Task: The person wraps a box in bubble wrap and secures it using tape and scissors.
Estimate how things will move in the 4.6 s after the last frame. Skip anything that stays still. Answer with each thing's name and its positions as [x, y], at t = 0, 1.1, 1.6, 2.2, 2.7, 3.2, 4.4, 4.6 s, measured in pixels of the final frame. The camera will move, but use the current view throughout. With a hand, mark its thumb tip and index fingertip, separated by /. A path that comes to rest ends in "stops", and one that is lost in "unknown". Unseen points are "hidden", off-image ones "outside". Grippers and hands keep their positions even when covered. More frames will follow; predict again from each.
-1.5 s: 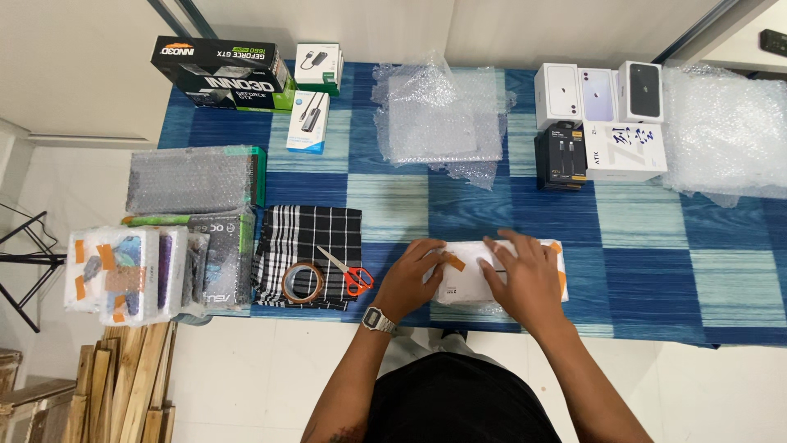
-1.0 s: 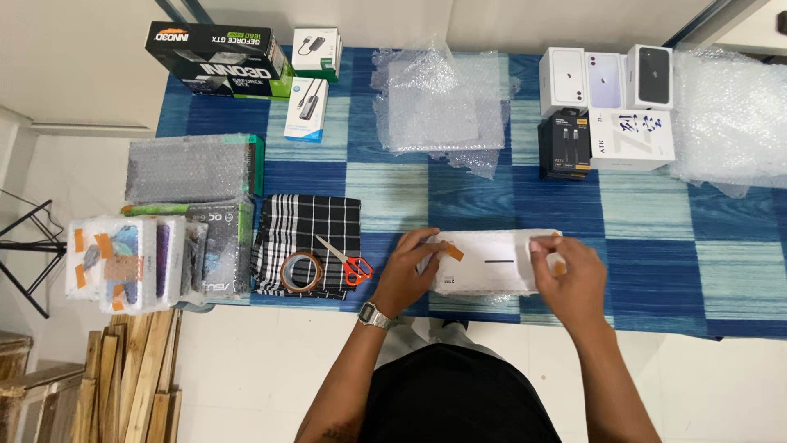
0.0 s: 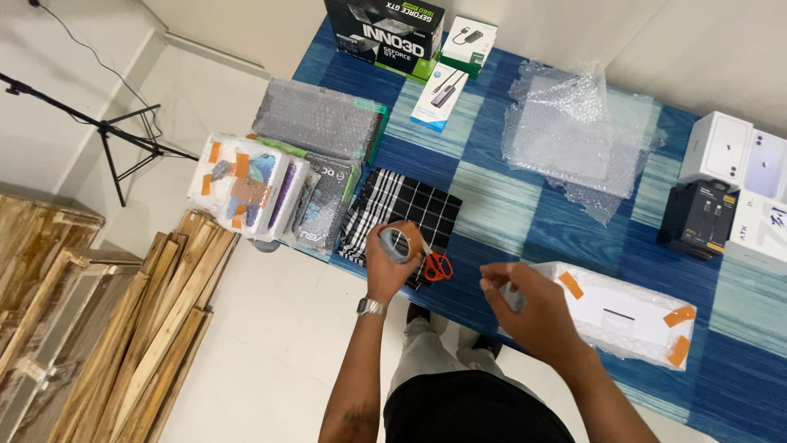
brown tape roll: [400, 242] [506, 302] [502, 299] [449, 301] [395, 300] [366, 299] [467, 297] [549, 325]
orange-handled scissors: [430, 258] [430, 258] [430, 258] [430, 258] [430, 258] [430, 258] [598, 295] [641, 311]
left hand: [419, 258]/[384, 224] [507, 334]/[497, 254] [505, 335]/[499, 250] [466, 331]/[463, 259] [414, 330]/[407, 262] [387, 320]/[380, 265] [474, 323]/[473, 251] [548, 357]/[560, 272]
right hand: [488, 285]/[485, 273] [518, 288]/[518, 294] [516, 285]/[522, 286] [467, 279]/[475, 279] [413, 263]/[414, 260] [396, 250]/[398, 217] [604, 354]/[576, 287] [666, 378]/[620, 306]

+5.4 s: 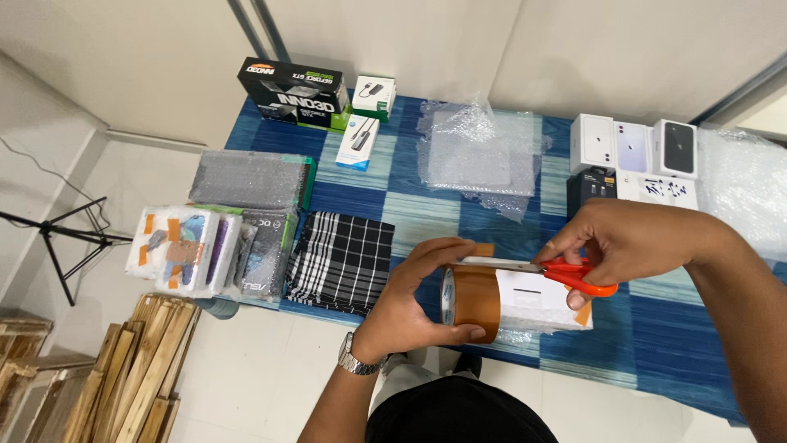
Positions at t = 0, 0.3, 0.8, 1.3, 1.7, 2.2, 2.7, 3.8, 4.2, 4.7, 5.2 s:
brown tape roll: [471, 302] [407, 283] [332, 283] stops
orange-handled scissors: [545, 269] [505, 243] [379, 238] [373, 273] [378, 280] stops
short strip of brown tape: [481, 250] [408, 233] [357, 240] [325, 244] [357, 243] [475, 247] [524, 268] [497, 279] stops
left hand: [482, 334]/[475, 250] [426, 305]/[410, 235] [350, 286]/[330, 255] [331, 257]/[328, 240] [345, 255]/[349, 238] [465, 262]/[469, 242] [480, 319]/[467, 293] [485, 316]/[484, 309] stops
right hand: [566, 310]/[530, 284] [517, 275]/[508, 255] [383, 254]/[393, 245] [381, 282]/[387, 276] [375, 251]/[372, 236] [482, 251]/[489, 227] [528, 297]/[537, 278] [494, 302]/[498, 279] [494, 302]/[498, 280] [493, 304]/[498, 282] [500, 298]/[511, 271]

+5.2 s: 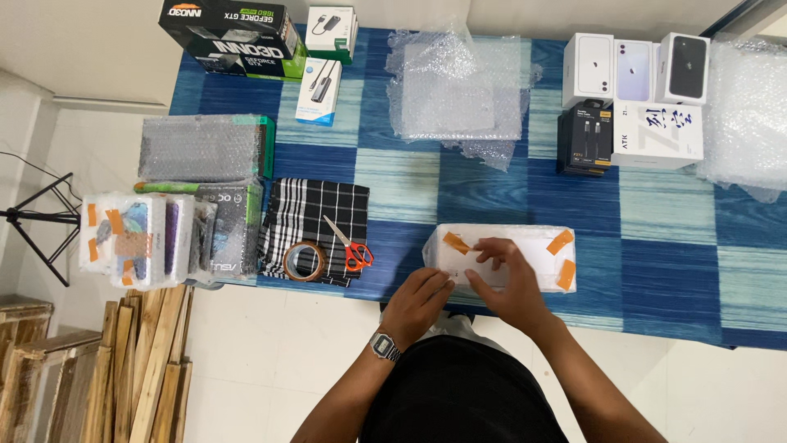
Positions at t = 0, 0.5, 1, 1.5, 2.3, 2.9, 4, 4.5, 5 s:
bubble-wrapped white and blue box: [502, 260] [503, 260] [504, 260] [503, 259] [504, 260] [503, 260] [500, 260] [482, 246] [473, 238]
short strip of brown tape: [464, 247] [459, 278] [457, 275] [460, 272] [458, 274] [462, 271] [454, 273] hidden hidden
left hand: [453, 288]/[454, 284] [449, 287]/[454, 285] [448, 290]/[454, 287] [447, 287]/[457, 284] [449, 294]/[459, 285] [450, 295]/[459, 286] [448, 293]/[432, 259] [432, 241]/[424, 238] [426, 247]/[416, 229]
right hand: [469, 270]/[480, 240] [471, 274]/[474, 246] [469, 272]/[473, 246] [451, 279]/[467, 241] [463, 271]/[466, 226] [478, 259]/[492, 215] [539, 309]/[550, 275] [528, 250]/[538, 258] [523, 256]/[523, 240]

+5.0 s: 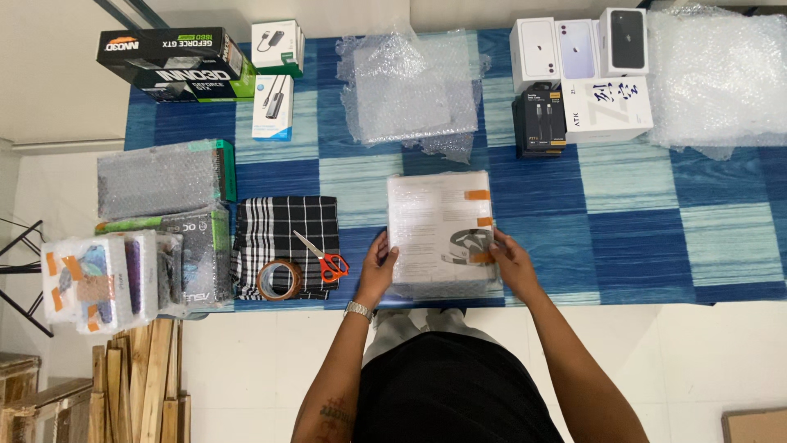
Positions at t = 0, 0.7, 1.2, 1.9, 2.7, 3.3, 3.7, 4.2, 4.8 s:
bubble-wrapped white and blue box: [443, 234] [456, 229] [454, 233] [452, 246] [458, 244] [453, 239] stops
brown tape roll: [279, 279] [279, 279] [279, 279] [279, 279] [279, 279] [279, 279] [283, 274] [333, 272] [350, 275]
left hand: [397, 249]/[385, 232] [382, 248]/[389, 242] [366, 234]/[368, 229] [473, 193]/[464, 203] [485, 220]/[487, 205] [301, 237]/[264, 231] [302, 272]/[247, 269] [346, 311]/[306, 261] [371, 311]/[334, 253]
right hand: [491, 244]/[491, 228] [518, 233]/[505, 241] [540, 228]/[525, 229] [506, 216]/[504, 206] [498, 231]/[512, 202] [502, 212]/[520, 192] [424, 258]/[429, 244] [361, 297]/[346, 260] [375, 277]/[370, 286]

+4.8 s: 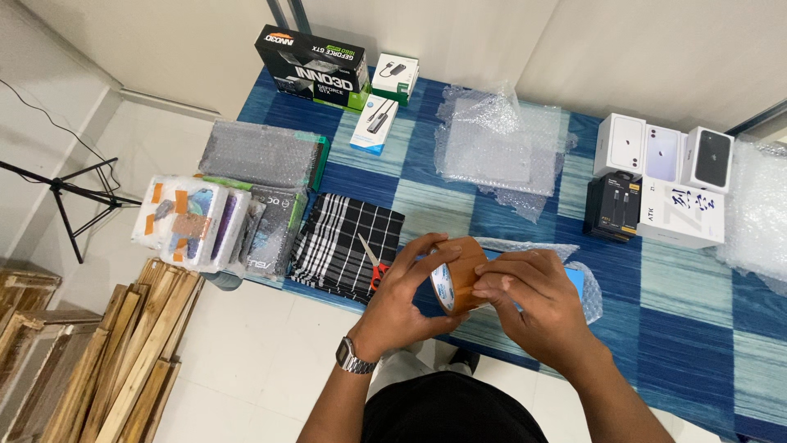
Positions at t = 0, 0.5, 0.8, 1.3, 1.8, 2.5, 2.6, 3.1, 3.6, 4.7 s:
brown tape roll: [459, 276] [453, 280] [439, 280] [402, 294] [355, 304] [324, 307] [322, 308] [312, 316] [302, 328] [366, 324]
orange-handled scissors: [378, 266] [378, 266] [378, 266] [378, 266] [378, 266] [378, 266] [378, 266] [378, 266] [385, 269] [435, 285]
left hand: [463, 316]/[456, 251] [461, 317]/[449, 249] [449, 318]/[434, 243] [410, 325]/[395, 243] [357, 337]/[348, 273] [320, 336]/[299, 262] [322, 337]/[300, 260] [314, 335]/[302, 279] [293, 354]/[277, 286] [351, 363]/[344, 272]
right hand: [485, 283]/[479, 290] [480, 282]/[478, 283] [452, 278]/[464, 282] [405, 267]/[413, 264] [345, 276]/[352, 267] [327, 272]/[322, 269] [320, 270]/[312, 253] [335, 240]/[330, 222] [384, 284]/[395, 279] [453, 325]/[445, 300]

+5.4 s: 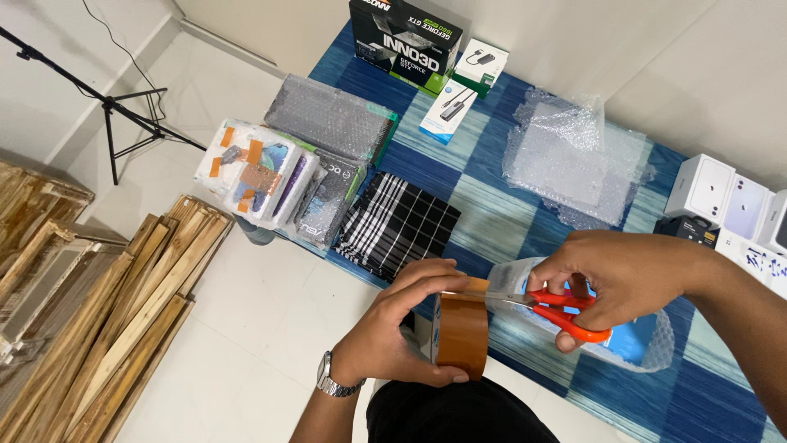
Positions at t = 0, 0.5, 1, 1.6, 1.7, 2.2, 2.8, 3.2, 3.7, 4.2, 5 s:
brown tape roll: [460, 332] [437, 323] [387, 256] stops
orange-handled scissors: [536, 304] [523, 287] [450, 229] [428, 253] [426, 254] [420, 265] stops
short strip of brown tape: [472, 284] [445, 268] [414, 236] [394, 215] [395, 214] [422, 222] [610, 287] [732, 324] [692, 326] [682, 328] [676, 326]
left hand: [465, 378]/[465, 284] [441, 361]/[439, 266] [401, 260]/[391, 222] [393, 236]/[393, 215] [392, 237]/[394, 214] [414, 246]/[419, 221] [595, 304]/[613, 275] [648, 295]/[662, 269] [636, 291]/[624, 289] [651, 297]/[640, 292] [643, 322]/[639, 320]
right hand: [555, 352]/[566, 318] [542, 331]/[537, 308] [455, 253]/[463, 249] [425, 275]/[438, 258] [425, 274]/[435, 254] [432, 249]/[431, 234] [623, 293]/[638, 279] [697, 341]/[722, 337] [679, 332]/[685, 332] [677, 337]/[666, 327] [670, 336]/[670, 325]

